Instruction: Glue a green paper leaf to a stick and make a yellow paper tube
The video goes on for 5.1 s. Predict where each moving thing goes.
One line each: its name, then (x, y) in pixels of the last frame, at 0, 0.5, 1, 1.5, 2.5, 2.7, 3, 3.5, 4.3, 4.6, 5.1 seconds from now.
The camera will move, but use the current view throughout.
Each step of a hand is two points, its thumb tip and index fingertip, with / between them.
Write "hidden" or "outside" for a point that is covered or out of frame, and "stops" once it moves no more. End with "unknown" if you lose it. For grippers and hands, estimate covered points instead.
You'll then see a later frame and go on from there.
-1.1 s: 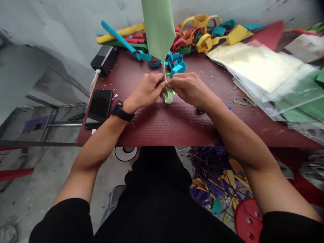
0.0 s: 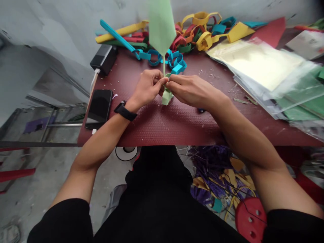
light green paper leaf with thin stem: (161, 26) (144, 24) (131, 18) (126, 20) (137, 17) (135, 15) (130, 8) outside (110, 24) (135, 16) (126, 21)
light green paper chain: (167, 95) (170, 94) (169, 85) (168, 84) (169, 88) (166, 84) (167, 83) (167, 83) (170, 90) (169, 94) (168, 94)
left hand: (178, 76)/(163, 87) (179, 79)/(168, 84) (172, 71)/(162, 77) (169, 71)/(162, 77) (167, 74)/(162, 79) (168, 72)/(161, 77) (169, 67)/(161, 71) (164, 63)/(156, 67) (173, 75)/(165, 82) (175, 76)/(165, 84) (172, 81)/(168, 82)
right hand: (168, 89)/(167, 92) (169, 87)/(168, 90) (166, 89)/(165, 88) (169, 92)/(165, 89) (161, 94)/(163, 90) (164, 89)/(161, 87) (172, 78)/(166, 73) (171, 82)/(165, 74) (165, 82)/(168, 84) (163, 83)/(168, 87) (162, 83)/(171, 85)

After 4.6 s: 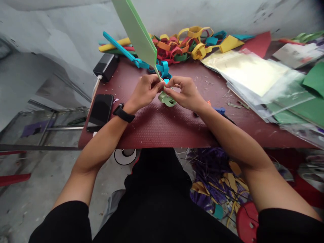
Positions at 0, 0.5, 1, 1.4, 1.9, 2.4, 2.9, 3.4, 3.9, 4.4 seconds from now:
light green paper leaf with thin stem: (137, 32) (129, 36) (105, 46) (106, 40) (113, 30) (164, 14) (217, 4) (235, 9) (237, 21) (241, 40)
light green paper chain: (167, 99) (166, 99) (172, 93) (172, 93) (171, 96) (168, 94) (165, 93) (164, 92) (161, 94) (161, 95)
left hand: (172, 83)/(164, 90) (170, 87)/(166, 88) (174, 86)/(168, 83) (172, 85)/(167, 85) (166, 86)/(169, 86) (170, 93)/(174, 71) (175, 92)/(166, 88) (175, 91)/(170, 87) (171, 89)/(168, 88) (170, 91)/(168, 90)
right hand: (161, 89)/(166, 92) (160, 89)/(168, 91) (164, 84)/(167, 86) (161, 86)/(167, 87) (163, 88)/(171, 91) (165, 87)/(166, 86) (172, 82)/(174, 82) (174, 81)/(174, 80) (174, 82)/(171, 78) (173, 90)/(175, 84)

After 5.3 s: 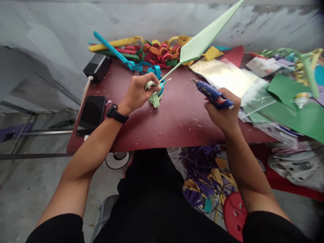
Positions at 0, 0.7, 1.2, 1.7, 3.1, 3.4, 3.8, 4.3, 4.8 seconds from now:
light green paper leaf with thin stem: (205, 37) (229, 37) (236, 34) (235, 32) (238, 35) (230, 33) (226, 28) (243, 45) (243, 50)
light green paper chain: (153, 95) (157, 98) (159, 97) (159, 98) (160, 98) (158, 98) (157, 96) (159, 99) (160, 99)
blue hot glue gun: (213, 94) (201, 94) (201, 96) (195, 101) (191, 103) (197, 101) (208, 108) stops
left hand: (160, 89)/(158, 88) (167, 93)/(164, 92) (167, 94)/(165, 93) (168, 93)/(165, 93) (169, 94)/(165, 94) (167, 92)/(164, 92) (165, 91)/(163, 90) (170, 96)/(166, 94) (171, 97)/(169, 94)
right hand: (206, 103)/(206, 102) (191, 99)/(196, 102) (190, 101)/(193, 101) (188, 104)/(198, 107) (184, 106)/(194, 108) (189, 105)/(199, 106) (197, 112)/(199, 101) (170, 91)/(181, 107) (171, 90)/(179, 108)

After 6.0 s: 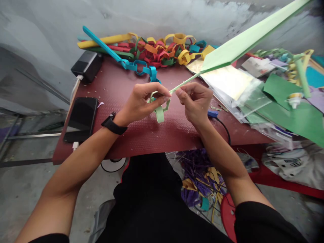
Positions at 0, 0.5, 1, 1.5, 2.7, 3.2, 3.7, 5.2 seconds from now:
light green paper leaf with thin stem: (240, 42) (234, 44) (234, 39) (233, 42) (236, 45) (215, 40) (221, 41) (248, 76)
light green paper chain: (160, 108) (160, 109) (160, 108) (160, 108) (162, 109) (161, 106) (158, 108) (160, 101)
left hand: (171, 99)/(170, 99) (172, 101)/(172, 101) (171, 98)/(169, 98) (168, 97)/(172, 101) (172, 101)/(174, 102) (172, 97)/(169, 95) stops
right hand: (176, 90)/(177, 94) (177, 89)/(180, 96) (178, 98)/(171, 93) (172, 104)/(165, 92) (180, 89)/(181, 94) (189, 90)/(186, 92) (188, 85)/(183, 83) (185, 88)/(180, 92)

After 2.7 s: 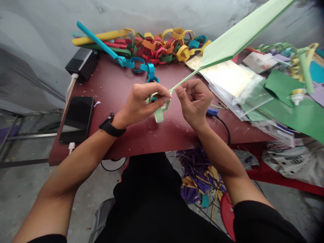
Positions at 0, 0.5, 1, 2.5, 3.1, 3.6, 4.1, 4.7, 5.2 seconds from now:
light green paper leaf with thin stem: (237, 37) (214, 31) (220, 32) (250, 71) (250, 82) (245, 89) (244, 93) (243, 96) (242, 95)
light green paper chain: (159, 108) (158, 104) (155, 107) (157, 99) (159, 100) (159, 104) stops
left hand: (170, 99)/(172, 100) (169, 95)/(166, 92) (168, 93)/(163, 91) (167, 95)/(164, 91) (166, 97)/(167, 94) (167, 101)/(168, 99) (168, 104)/(168, 102) stops
right hand: (177, 87)/(179, 92) (187, 88)/(185, 89) (185, 82)/(181, 80) (182, 85)/(178, 90) (168, 100)/(172, 87) (167, 103)/(168, 96) (165, 107)/(168, 100) stops

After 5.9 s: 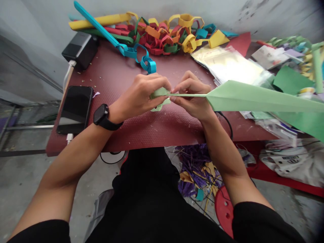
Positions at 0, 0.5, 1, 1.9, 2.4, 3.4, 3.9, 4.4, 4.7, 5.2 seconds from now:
light green paper leaf with thin stem: (252, 98) (251, 97) (250, 98) (253, 96) (254, 89) (253, 92) (252, 81) (251, 78) (252, 83) (253, 80)
left hand: (173, 97)/(172, 95) (174, 98)/(172, 95) (174, 98)/(171, 95) (170, 93)/(171, 92) (169, 93)/(173, 87) (164, 91)/(169, 88) (164, 94)/(168, 94) (164, 93)/(164, 97) (167, 92)/(171, 85) (171, 95)/(171, 94)
right hand: (166, 103)/(171, 93) (167, 100)/(173, 92) (167, 102)/(174, 94) (168, 98)/(176, 93) (170, 95)/(177, 91) stops

